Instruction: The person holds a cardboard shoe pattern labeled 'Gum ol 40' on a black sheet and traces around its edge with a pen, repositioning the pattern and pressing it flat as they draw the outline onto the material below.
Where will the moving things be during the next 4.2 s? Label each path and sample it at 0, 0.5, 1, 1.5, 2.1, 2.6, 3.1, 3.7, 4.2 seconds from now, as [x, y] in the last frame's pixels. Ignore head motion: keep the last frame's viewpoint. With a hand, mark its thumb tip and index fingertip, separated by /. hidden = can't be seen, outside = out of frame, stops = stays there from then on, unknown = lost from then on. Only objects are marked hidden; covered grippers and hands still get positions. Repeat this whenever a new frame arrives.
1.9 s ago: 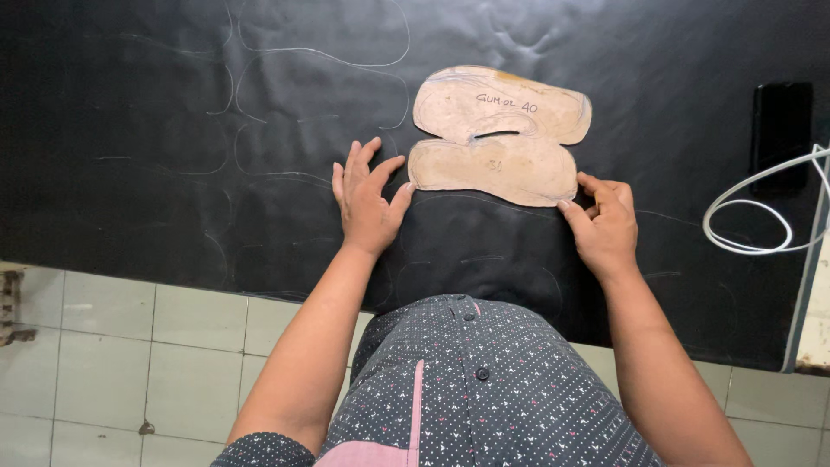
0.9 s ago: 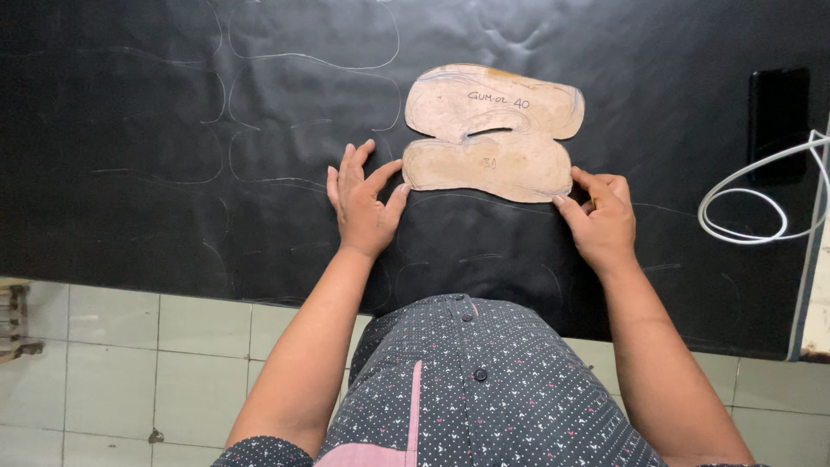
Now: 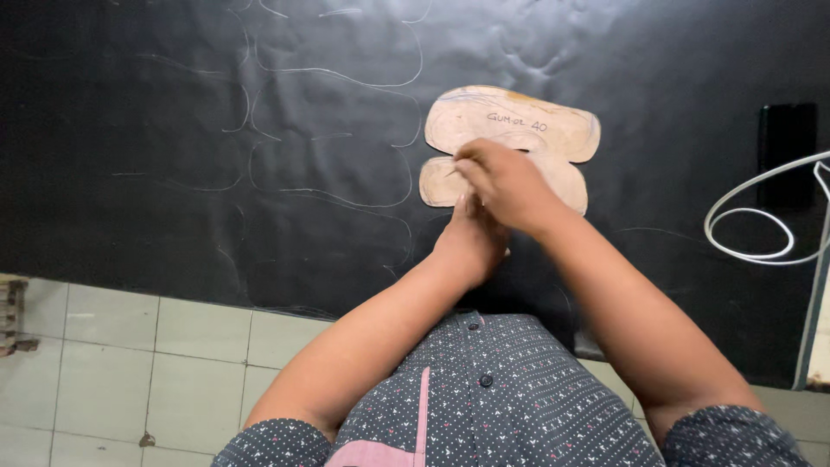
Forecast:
thin yellow pen: [458, 169] [425, 159] [437, 131] [514, 75] [599, 156] [595, 215] [492, 211] [516, 212] [507, 160]
left hand: [504, 246]/[503, 211] [506, 255]/[501, 224] [503, 257]/[510, 204] [498, 256]/[509, 200] [495, 258]/[506, 202] [500, 234]/[502, 209] [503, 155]/[502, 188] [483, 190]/[493, 191] [478, 213]/[483, 201]
right hand: [463, 166]/[463, 160] [423, 163]/[429, 160] [435, 137]/[440, 134] [512, 82]/[518, 81] [589, 157]/[596, 155] [587, 218]/[593, 214] [487, 220]/[491, 211] [498, 204]/[497, 208] [513, 158]/[507, 161]

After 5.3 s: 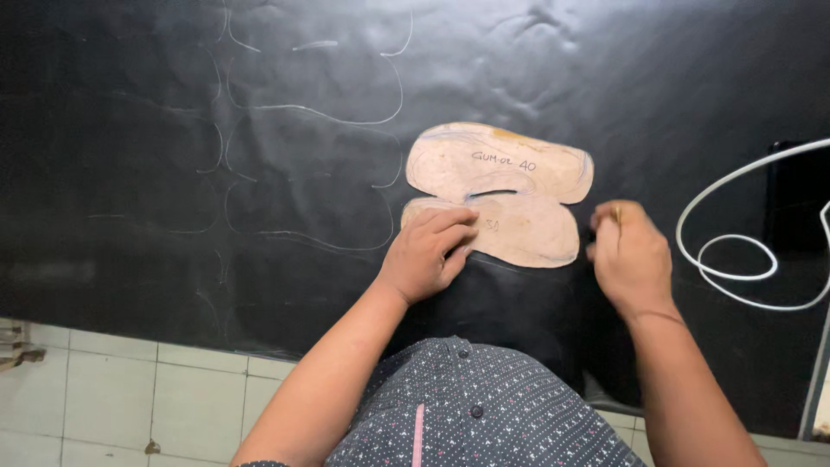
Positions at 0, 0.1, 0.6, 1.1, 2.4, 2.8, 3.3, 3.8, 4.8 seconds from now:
cardboard shoe pattern: [497, 195] [496, 195] [524, 82] [509, 66] [510, 64] [511, 64] [513, 68] stops
thin yellow pen: [616, 217] [606, 233] [622, 125] [612, 123] [615, 123] [603, 122] [511, 108] [448, 105] [421, 31]
left hand: [466, 250]/[471, 234] [466, 250]/[472, 231] [420, 148]/[413, 120] [415, 127]/[408, 100] [419, 127]/[410, 99] [470, 124]/[476, 110] [554, 175]/[562, 136] [551, 172]/[556, 130] [547, 188]/[560, 141]
right hand: [602, 219]/[594, 216] [594, 236]/[590, 233] [594, 130]/[589, 130] [587, 128]/[597, 107] [585, 138]/[597, 112] [583, 138]/[596, 114] [503, 103]/[503, 102] [444, 113]/[448, 108] [422, 35]/[424, 31]

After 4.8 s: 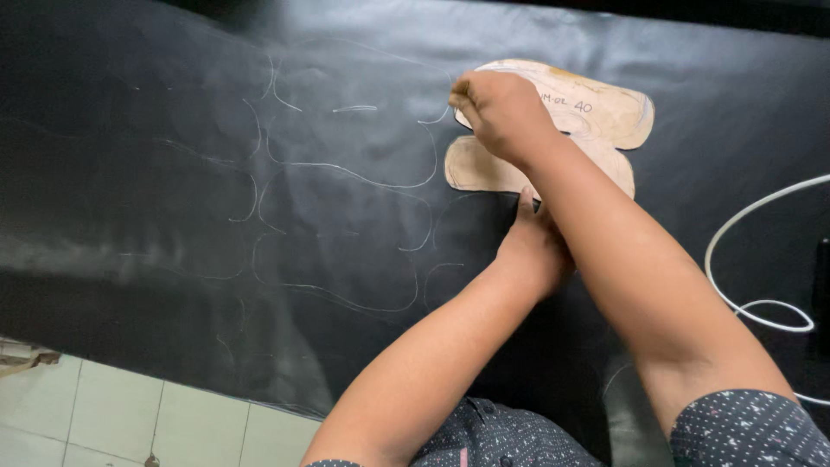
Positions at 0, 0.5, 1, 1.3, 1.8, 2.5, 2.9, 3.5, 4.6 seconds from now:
cardboard shoe pattern: [547, 135] [546, 136] [543, 138] [543, 137] [541, 137] [543, 137] [544, 137] [545, 137] [493, 172]
thin yellow pen: [458, 95] [558, 43] [673, 124] [639, 145] [611, 212] [593, 142] [546, 132] [547, 135] [636, 324]
left hand: [574, 253]/[590, 206] [577, 252]/[573, 202] [573, 256]/[569, 205] [573, 256]/[569, 207] [566, 145]/[565, 180] [546, 204]/[557, 191] [543, 208]/[558, 189] [543, 207]/[556, 191] [510, 253]/[515, 208]
right hand: [458, 99]/[460, 94] [552, 49]/[559, 46] [667, 120]/[671, 122] [633, 145]/[635, 143] [603, 216]/[606, 215] [598, 137]/[590, 136] [546, 131]/[543, 130] [544, 136]/[545, 132] [631, 328]/[633, 314]

